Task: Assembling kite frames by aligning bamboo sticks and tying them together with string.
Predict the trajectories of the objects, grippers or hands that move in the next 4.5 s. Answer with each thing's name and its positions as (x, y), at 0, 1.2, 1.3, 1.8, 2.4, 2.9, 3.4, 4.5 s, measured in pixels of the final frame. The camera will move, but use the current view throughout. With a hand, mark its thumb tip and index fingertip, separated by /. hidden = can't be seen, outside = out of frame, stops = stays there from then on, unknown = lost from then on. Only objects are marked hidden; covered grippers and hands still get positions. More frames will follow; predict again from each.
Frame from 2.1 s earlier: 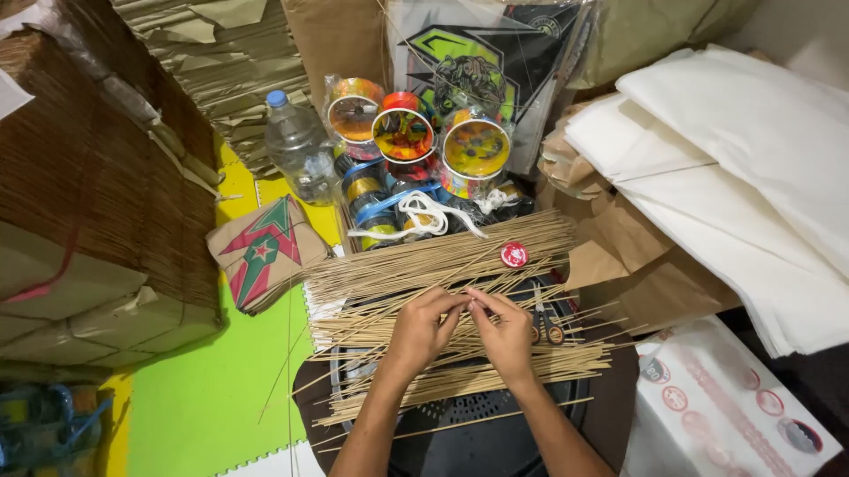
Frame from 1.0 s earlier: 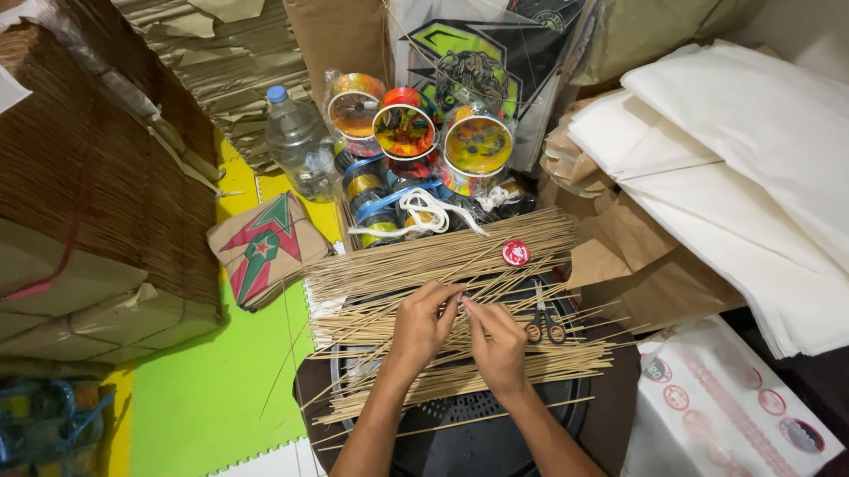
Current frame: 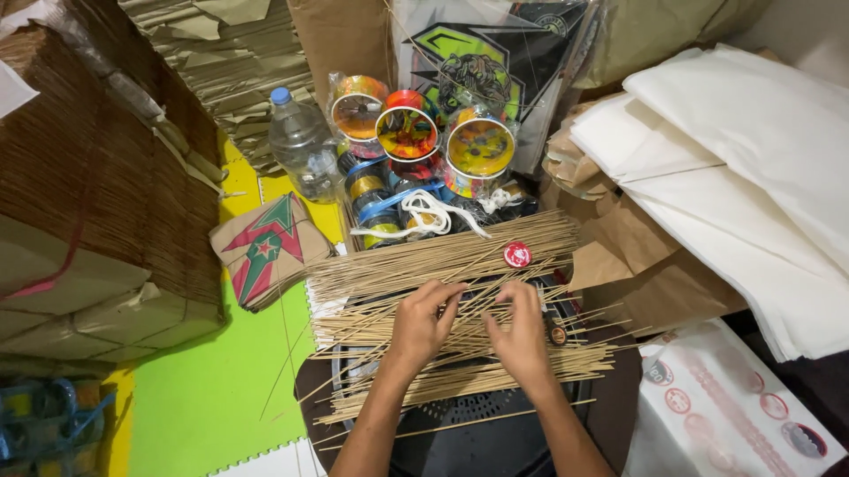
right hand: (485, 317)/(499, 304) (493, 296)/(492, 286) (485, 296)/(488, 284) (468, 305)/(469, 283) (472, 307)/(471, 286) (473, 309)/(471, 289) (465, 313)/(466, 296) (487, 339)/(501, 280)

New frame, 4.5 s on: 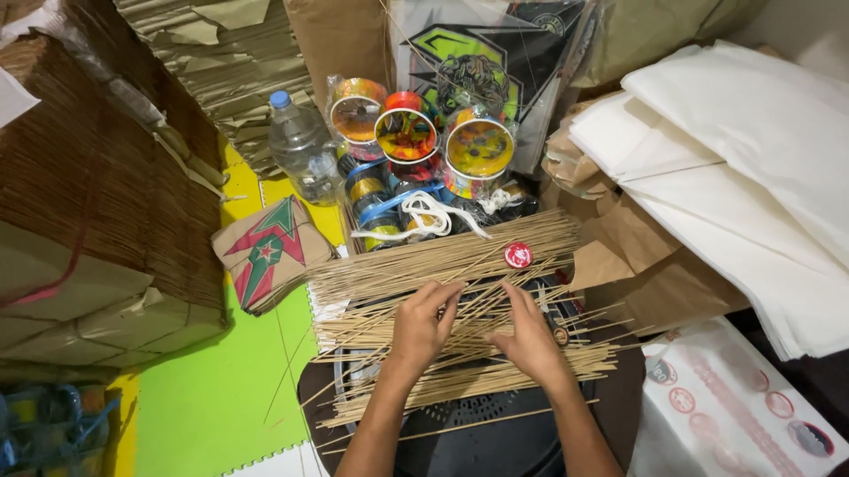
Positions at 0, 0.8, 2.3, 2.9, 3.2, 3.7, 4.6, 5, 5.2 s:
left hand: (458, 298)/(466, 289) (457, 298)/(465, 290) (460, 299)/(470, 290) (461, 298)/(471, 289) (459, 296)/(466, 281) (461, 293)/(467, 278) (450, 292)/(457, 277) (447, 291)/(450, 267) (448, 289)/(449, 264)
right hand: (487, 338)/(501, 280) (492, 303)/(492, 294) (475, 305)/(471, 284) (475, 308)/(470, 287) (473, 315)/(472, 294) (487, 325)/(486, 306) (513, 338)/(504, 331) (506, 344)/(498, 340) (495, 352)/(486, 347)

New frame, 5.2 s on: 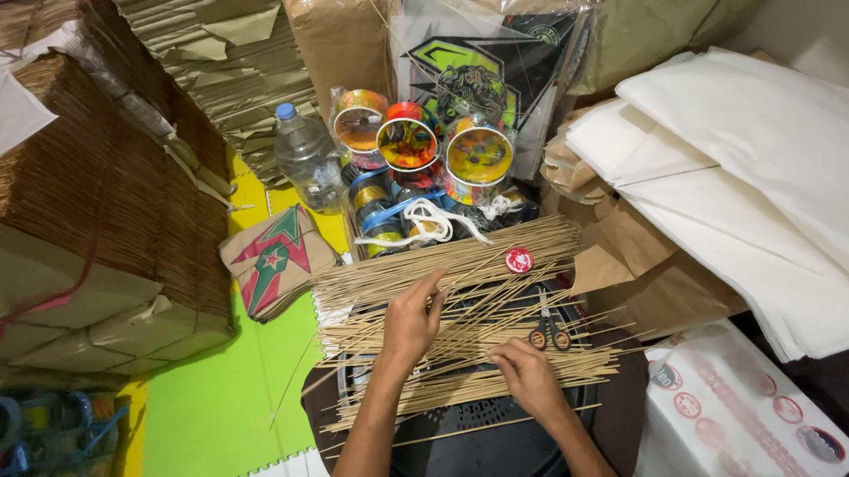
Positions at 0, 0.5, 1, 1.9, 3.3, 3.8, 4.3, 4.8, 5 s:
bamboo kite frame with string: (353, 355) (341, 353) (335, 308) (403, 197) (404, 239) (403, 238) (399, 243) stops
left hand: (447, 294)/(448, 269) (450, 295)/(452, 265) (469, 319)/(480, 273) (472, 325)/(480, 338) (354, 230)/(356, 239) (351, 215)/(348, 221) (355, 212)/(348, 210) (346, 205)/(342, 208) (347, 201)/(339, 207)
right hand: (495, 357)/(486, 352) (460, 402)/(452, 401) (472, 323)/(471, 318) (500, 301)/(492, 296) (509, 334)/(500, 332) (509, 336)/(501, 333) (507, 340)/(498, 336) stops

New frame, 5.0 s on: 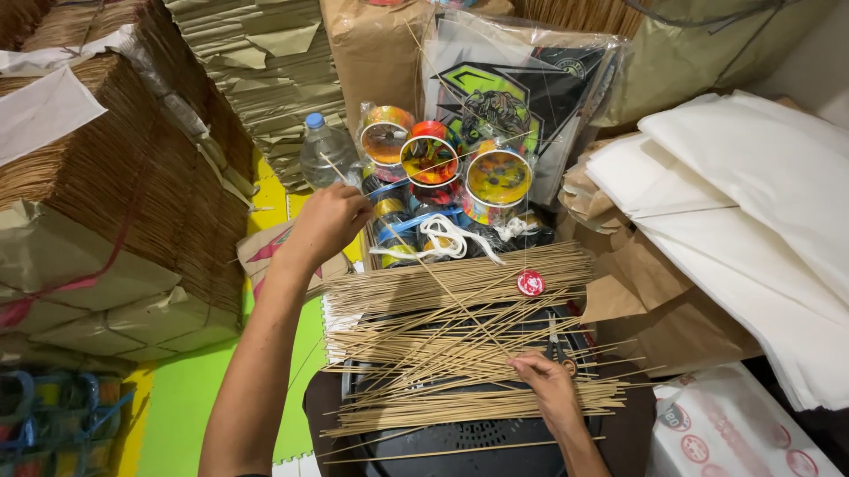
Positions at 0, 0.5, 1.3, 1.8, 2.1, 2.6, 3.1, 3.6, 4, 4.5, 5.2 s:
bamboo kite frame with string: (419, 256) (419, 257) (435, 242) (440, 243) (442, 254) (454, 310) (461, 330) (470, 337) (490, 343) (489, 348) (485, 356)
left hand: (375, 211)/(367, 216) (369, 206)/(364, 212) (365, 226)/(361, 223) (357, 242)/(354, 236) (357, 240)/(351, 240) (370, 248)/(366, 249) (401, 269)/(395, 267) (365, 278)/(360, 277) (361, 298)/(360, 296) (355, 308)/(354, 308) (359, 319)/(357, 317)
right hand: (516, 364)/(506, 358) (516, 364)/(505, 359) (529, 362)/(519, 357) (537, 360)/(525, 357) (524, 367)/(513, 364) (510, 283)/(509, 262) (429, 242)/(427, 240) (459, 248)/(453, 244) (476, 253)/(471, 254) (474, 266)/(469, 262) (363, 301)/(359, 294)

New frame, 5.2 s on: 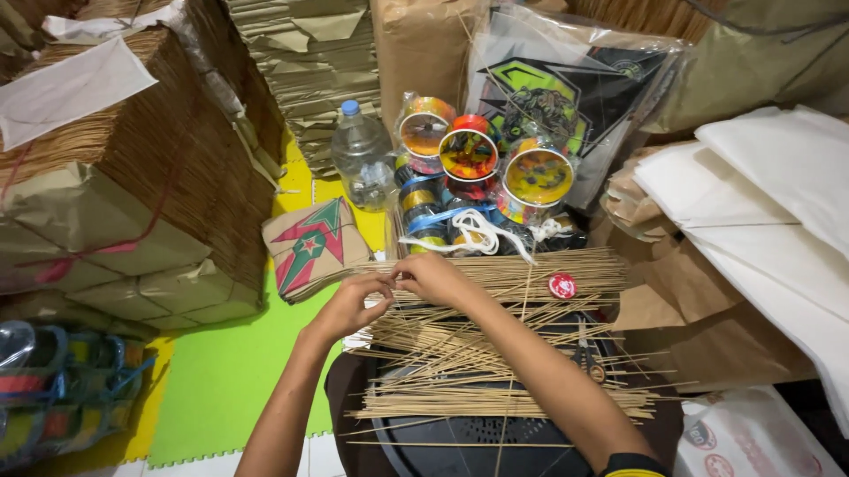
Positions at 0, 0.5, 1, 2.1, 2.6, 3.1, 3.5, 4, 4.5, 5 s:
left hand: (392, 303)/(390, 302) (381, 312)/(378, 312) (379, 320)/(377, 319) (384, 326)/(385, 325) (389, 327)/(390, 327) stops
right hand: (397, 286)/(393, 279) (397, 299)/(395, 300) (397, 311)/(390, 313) (391, 321)/(391, 320) (396, 320)/(396, 319) (397, 320)/(397, 319) stops

